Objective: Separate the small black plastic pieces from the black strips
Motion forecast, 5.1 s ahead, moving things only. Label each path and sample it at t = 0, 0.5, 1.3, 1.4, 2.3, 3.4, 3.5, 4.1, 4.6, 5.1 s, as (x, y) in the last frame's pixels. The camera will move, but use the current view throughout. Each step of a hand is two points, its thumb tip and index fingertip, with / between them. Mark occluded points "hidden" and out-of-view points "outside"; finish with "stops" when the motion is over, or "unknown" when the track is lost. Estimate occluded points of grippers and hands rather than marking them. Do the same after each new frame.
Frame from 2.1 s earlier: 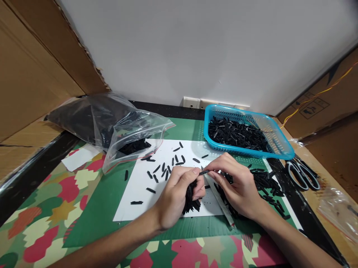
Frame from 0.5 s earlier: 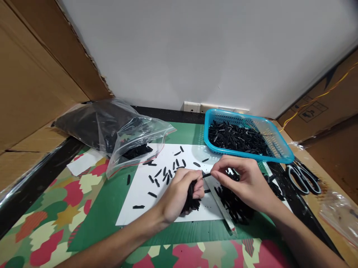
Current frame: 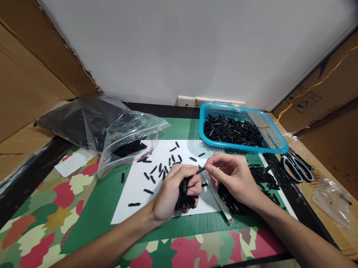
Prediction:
bunch of black strips: (185, 194) (186, 195) (185, 194) (185, 194) (186, 191) (191, 199) (190, 197) (184, 198) stops
short black strip: hidden hidden hidden hidden hidden hidden (196, 176) (201, 168) stops
left hand: (199, 166)/(190, 185) (200, 165)/(190, 185) (199, 166)/(188, 184) (199, 166)/(188, 184) (193, 163)/(190, 183) (194, 156)/(198, 179) (197, 156)/(196, 181) (198, 167)/(190, 187) stops
right hand: (203, 172)/(205, 171) (206, 172)/(202, 171) (204, 176)/(199, 174) (203, 176)/(199, 173) (225, 153)/(223, 151) (196, 187)/(196, 189) (202, 176)/(202, 178) (215, 159)/(218, 171) (206, 173)/(202, 169) (205, 174)/(205, 173)

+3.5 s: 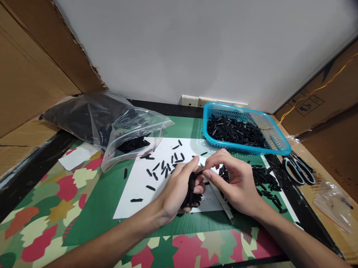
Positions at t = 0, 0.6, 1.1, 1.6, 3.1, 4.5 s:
short black strip: (199, 173) (204, 165) (205, 167) (204, 167) hidden hidden
left hand: (200, 153)/(199, 178) (201, 164)/(193, 184) (201, 164)/(193, 185) (202, 166)/(193, 184) (197, 156)/(198, 170) (202, 165)/(195, 188)
right hand: (206, 172)/(205, 175) (218, 156)/(221, 168) (209, 170)/(205, 166) (208, 171)/(208, 170) (191, 193)/(194, 184) (209, 168)/(205, 167)

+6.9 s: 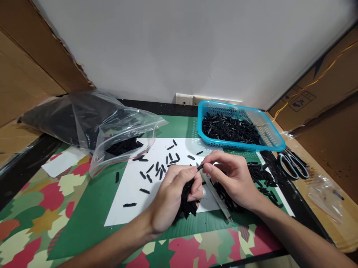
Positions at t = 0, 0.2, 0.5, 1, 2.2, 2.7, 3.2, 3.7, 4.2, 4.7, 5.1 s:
bunch of black strips: (187, 202) (186, 201) (185, 199) (185, 199) (186, 202) (187, 196) (193, 207) (187, 203) (187, 200) stops
left hand: (198, 166)/(192, 193) (196, 164)/(191, 192) (195, 163)/(191, 189) (196, 163)/(190, 189) (200, 169)/(191, 192) (189, 154)/(195, 189) (196, 159)/(202, 192) (200, 167)/(193, 191) (198, 167)/(191, 190) (197, 164)/(192, 189) (196, 164)/(191, 188)
right hand: (203, 167)/(202, 171) (203, 170)/(201, 169) (204, 172)/(201, 169) (204, 171)/(202, 169) (207, 180)/(206, 171) (234, 146)/(228, 144) (197, 188)/(188, 190) (208, 167)/(208, 171) (205, 167)/(204, 170) (204, 168)/(203, 171) (209, 164)/(209, 168)

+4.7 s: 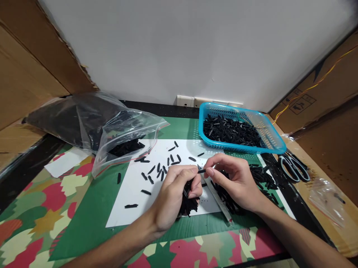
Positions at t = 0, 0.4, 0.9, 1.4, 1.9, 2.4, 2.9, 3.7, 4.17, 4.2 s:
bunch of black strips: (188, 202) (187, 202) (189, 201) (186, 203) (186, 202) (188, 208) (188, 215) (187, 201) (186, 197) (186, 197)
left hand: (198, 166)/(193, 190) (198, 165)/(193, 190) (199, 167)/(191, 192) (200, 171)/(191, 192) (199, 169)/(190, 192) (197, 158)/(197, 197) (199, 161)/(197, 207) (203, 163)/(202, 176) (200, 162)/(197, 171) (200, 162)/(198, 171)
right hand: (206, 170)/(205, 173) (211, 165)/(211, 169) (208, 171)/(206, 176) (207, 173)/(204, 173) (207, 176)/(203, 173) (233, 141)/(230, 142) (198, 189)/(195, 186) (207, 165)/(210, 169) (206, 163)/(203, 169) (206, 164)/(203, 170)

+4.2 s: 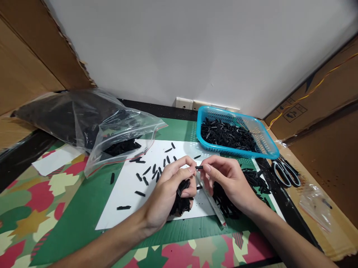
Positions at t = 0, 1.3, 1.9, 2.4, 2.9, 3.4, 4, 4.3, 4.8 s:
bunch of black strips: (181, 199) (182, 201) (188, 207) (185, 205) (184, 202) stops
left hand: (196, 165)/(194, 173) (190, 159)/(196, 175) (196, 164)/(202, 169) (200, 167)/(199, 182) (197, 168)/(196, 180) (197, 166)/(194, 181) (194, 162)/(194, 177) (191, 159)/(193, 175) (185, 156)/(194, 166)
right hand: (203, 167)/(199, 173) (236, 144)/(233, 137) (193, 188)/(192, 192) (206, 166)/(206, 171) (203, 168)/(200, 172) (203, 170)/(201, 169) (222, 150)/(220, 151) (223, 142)/(222, 142) (184, 196)/(178, 186)

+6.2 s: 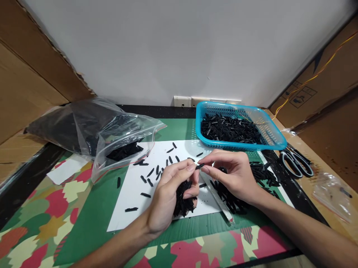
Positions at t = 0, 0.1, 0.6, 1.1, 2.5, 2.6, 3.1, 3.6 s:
bunch of black strips: (184, 200) (184, 200) (184, 200) (187, 202) (187, 198) (185, 196) (190, 204) (185, 206)
short black strip: (199, 166) (199, 167) (200, 168) (200, 172) (207, 164) hidden hidden hidden
left hand: (196, 164)/(195, 182) (196, 165)/(195, 183) (196, 163)/(194, 184) (200, 166)/(190, 188) (195, 160)/(200, 175) (191, 156)/(198, 168) (195, 161)/(200, 173) (195, 164)/(197, 184)
right hand: (202, 169)/(197, 167) (202, 169)/(197, 167) (204, 173)/(196, 171) (204, 176)/(199, 180) (214, 167)/(214, 174) (223, 165)/(230, 176) (193, 193)/(197, 198) (205, 171)/(204, 173)

